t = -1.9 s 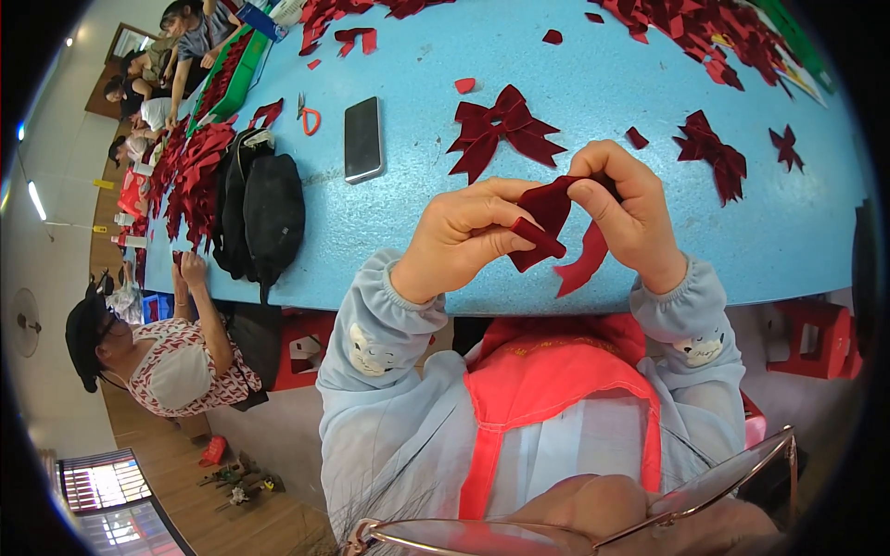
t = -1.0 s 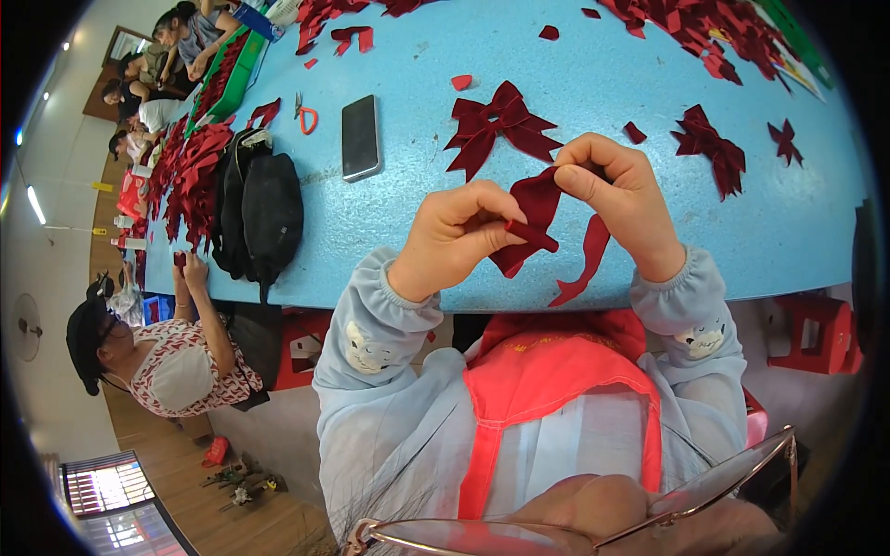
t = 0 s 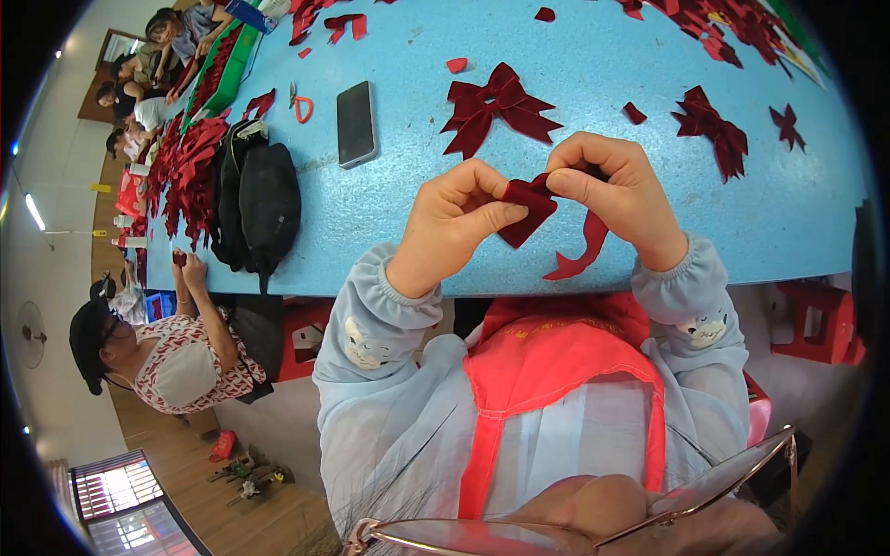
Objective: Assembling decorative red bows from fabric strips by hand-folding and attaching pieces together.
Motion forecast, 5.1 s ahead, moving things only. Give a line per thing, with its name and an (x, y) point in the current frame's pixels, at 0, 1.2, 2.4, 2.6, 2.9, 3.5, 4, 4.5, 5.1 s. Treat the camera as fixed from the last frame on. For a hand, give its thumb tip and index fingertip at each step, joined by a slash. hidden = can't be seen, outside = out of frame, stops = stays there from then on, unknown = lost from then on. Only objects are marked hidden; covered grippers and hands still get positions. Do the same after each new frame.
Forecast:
dark red velvet ribbon strip: (535, 197) (525, 198) (526, 188) (538, 193) (551, 186) (536, 166) (528, 163) (509, 172) (510, 192)
left hand: (521, 217)/(521, 195) (514, 203)/(521, 193) (511, 192)/(519, 182) (525, 197)/(534, 192) (542, 188)/(548, 183) (530, 164)/(540, 161) (521, 155)/(531, 156) (498, 170)/(509, 165) (494, 182)/(510, 178)

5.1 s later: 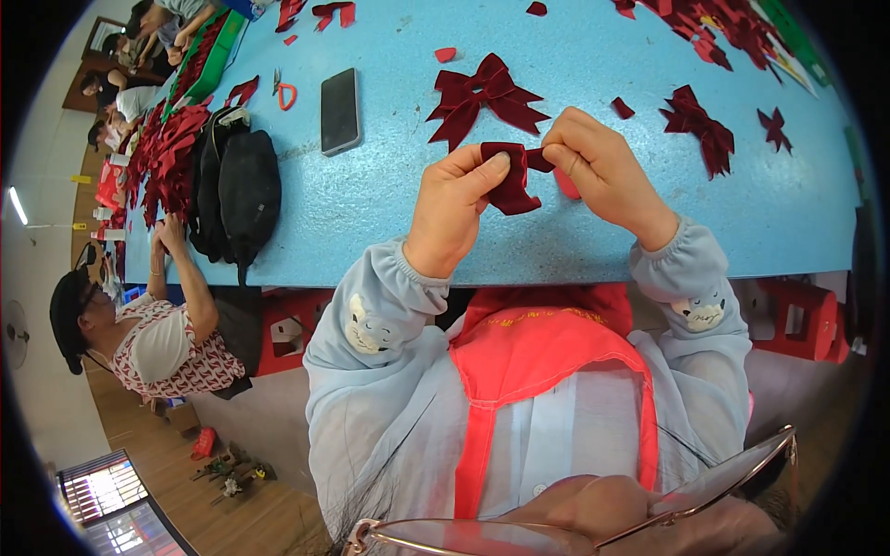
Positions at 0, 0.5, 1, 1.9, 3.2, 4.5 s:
dark red velvet ribbon strip: (517, 165) (533, 154) (532, 151) (519, 138) (527, 153) (612, 217)
left hand: (502, 154)/(517, 152) (512, 162)/(521, 146) (502, 157)/(506, 142) (508, 126)/(517, 124) (513, 151)/(516, 158) (587, 219)/(597, 205)
right hand: (551, 151)/(555, 148) (564, 153)/(555, 129) (578, 169)/(560, 136) (545, 142)/(543, 129) (564, 147)/(559, 136) (634, 194)/(628, 170)

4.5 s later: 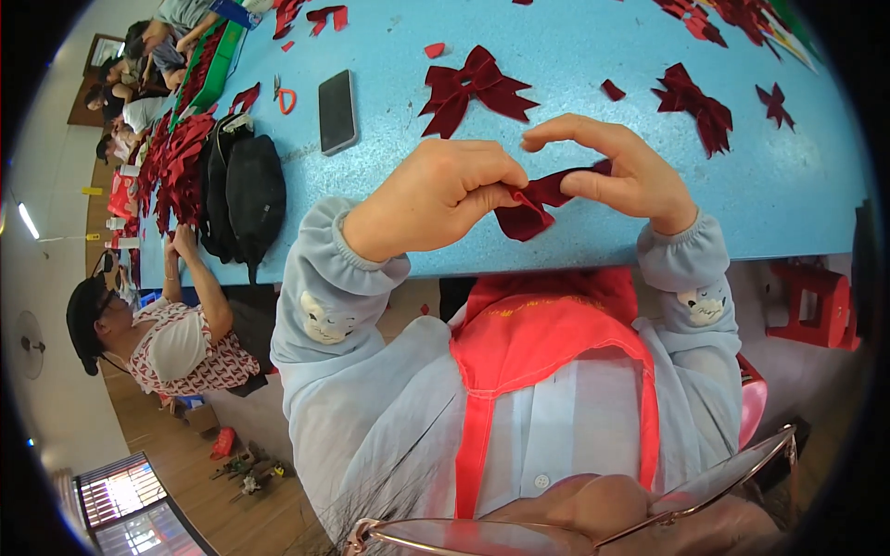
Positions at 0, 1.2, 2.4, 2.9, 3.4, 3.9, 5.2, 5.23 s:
dark red velvet ribbon strip: (540, 195) (485, 168) (465, 168) (449, 191) (420, 202) (413, 209) (440, 187) (442, 185)
left hand: (512, 198)/(521, 184) (466, 186)/(466, 159) (449, 184)/(451, 174) (434, 214)/(436, 208) (412, 217)/(415, 200) (404, 227)/(413, 215) (433, 197)/(448, 154) (436, 196)/(448, 153)
right hand: (562, 170)/(554, 147) (508, 150)/(504, 155) (483, 144)/(478, 142) (449, 166)/(441, 158) (424, 182)/(418, 177) (433, 206)/(424, 187) (463, 168)/(459, 161) (465, 164)/(463, 160)

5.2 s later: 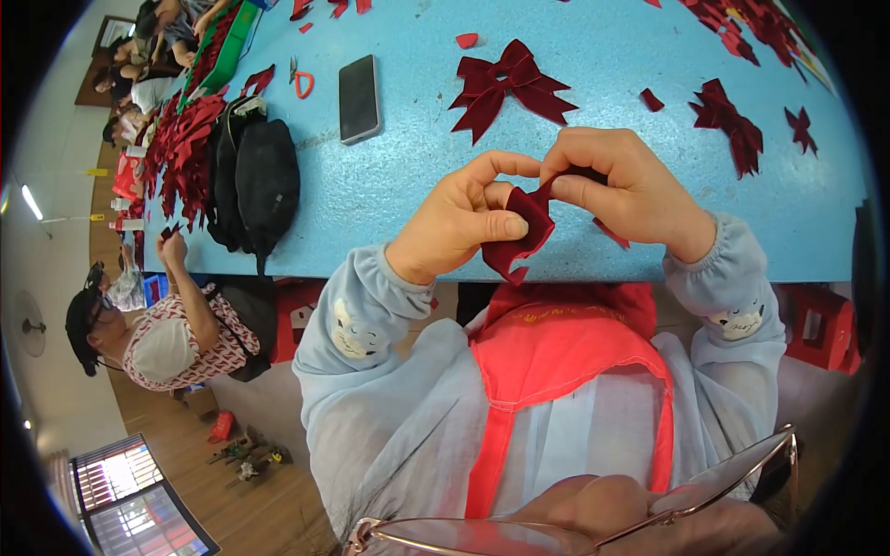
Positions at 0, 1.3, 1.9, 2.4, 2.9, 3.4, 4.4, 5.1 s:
dark red velvet ribbon strip: (533, 211) (576, 204) (559, 201) (565, 219) (573, 208) (594, 184) (591, 192) (616, 183)
left hand: (526, 225)/(537, 170) (559, 226)/(561, 190) (550, 190)/(559, 176) (559, 194)/(571, 197) (567, 194)/(583, 200) (589, 172)/(599, 171) (576, 201)/(588, 171) (601, 189)/(604, 155)
right hand: (563, 191)/(562, 185) (608, 196)/(602, 187) (586, 191)/(584, 177) (601, 218)/(588, 194) (624, 218)/(600, 196) (643, 185)/(629, 158) (618, 172)/(605, 176) (635, 160)/(634, 172)

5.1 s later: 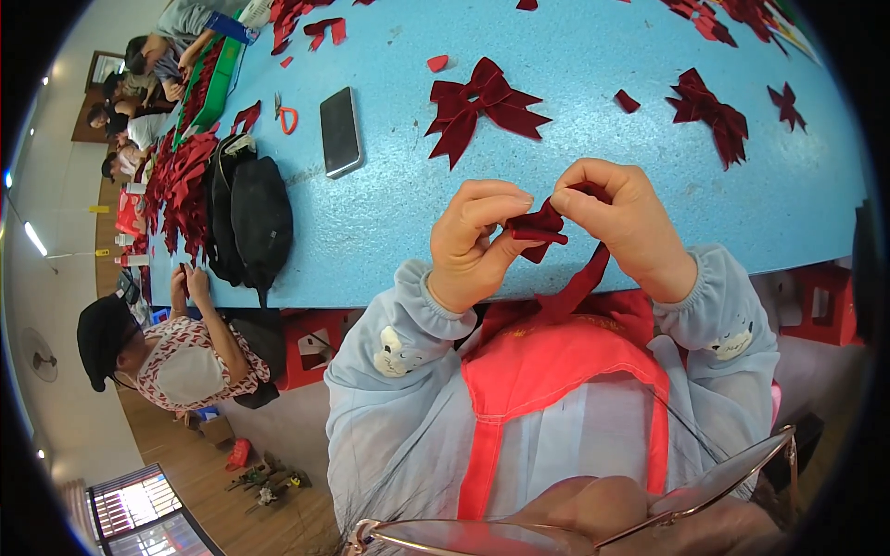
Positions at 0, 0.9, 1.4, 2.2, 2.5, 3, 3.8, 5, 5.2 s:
dark red velvet ribbon strip: (544, 222) (539, 225) (539, 220) (553, 218) (538, 233) (537, 245) (537, 242) (540, 234) (533, 238)
left hand: (532, 228)/(525, 198) (533, 217)/(532, 205) (527, 213)/(533, 201) (538, 240)/(540, 230) (517, 249)/(513, 236) (519, 255)/(518, 244) (521, 253)/(520, 242) (530, 247)/(530, 235) (524, 245)/(526, 234)
right hand: (561, 196)/(563, 208) (563, 224)/(552, 208) (571, 216)/(560, 198) (580, 208)/(573, 204) (571, 226)/(563, 217) (569, 232)/(559, 223) (559, 243)/(542, 228) (551, 216)/(554, 208) (543, 217)/(546, 208)

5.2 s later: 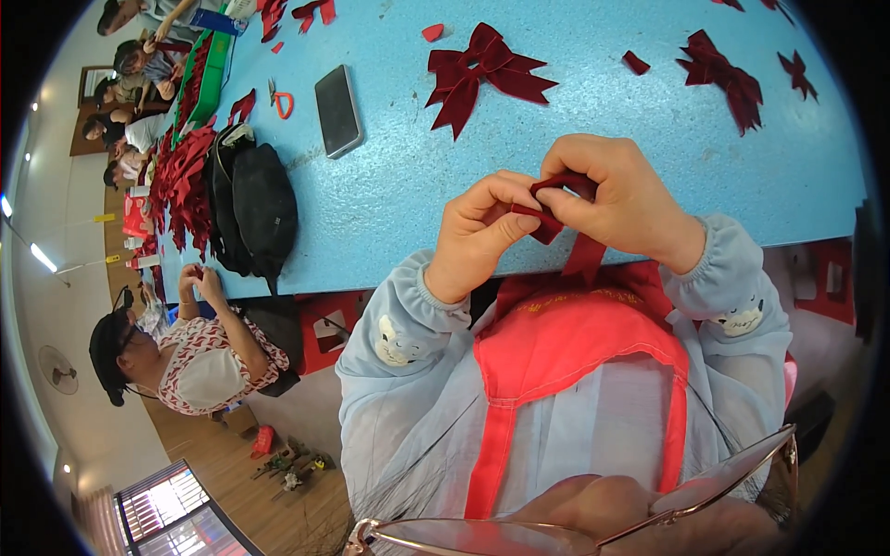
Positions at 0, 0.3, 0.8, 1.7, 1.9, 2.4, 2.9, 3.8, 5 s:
dark red velvet ribbon strip: (545, 213) (529, 201) (526, 213) (529, 208) (543, 208) (494, 249) (392, 341) (298, 380) (328, 267)
left hand: (535, 221)/(536, 208) (521, 213)/(521, 202) (522, 214)/(526, 203) (521, 210)/(522, 196) (530, 224)/(531, 212) (473, 249)/(487, 235) (369, 337)/(385, 310) (292, 386)/(260, 354) (308, 273)/(327, 248)
right hand: (555, 187)/(559, 178) (551, 187)/(551, 178) (549, 190)/(543, 181) (562, 208)/(541, 185) (571, 197)/(558, 183) (524, 233)/(505, 229) (411, 330)/(388, 314) (352, 390)/(286, 366) (340, 256)/(331, 250)

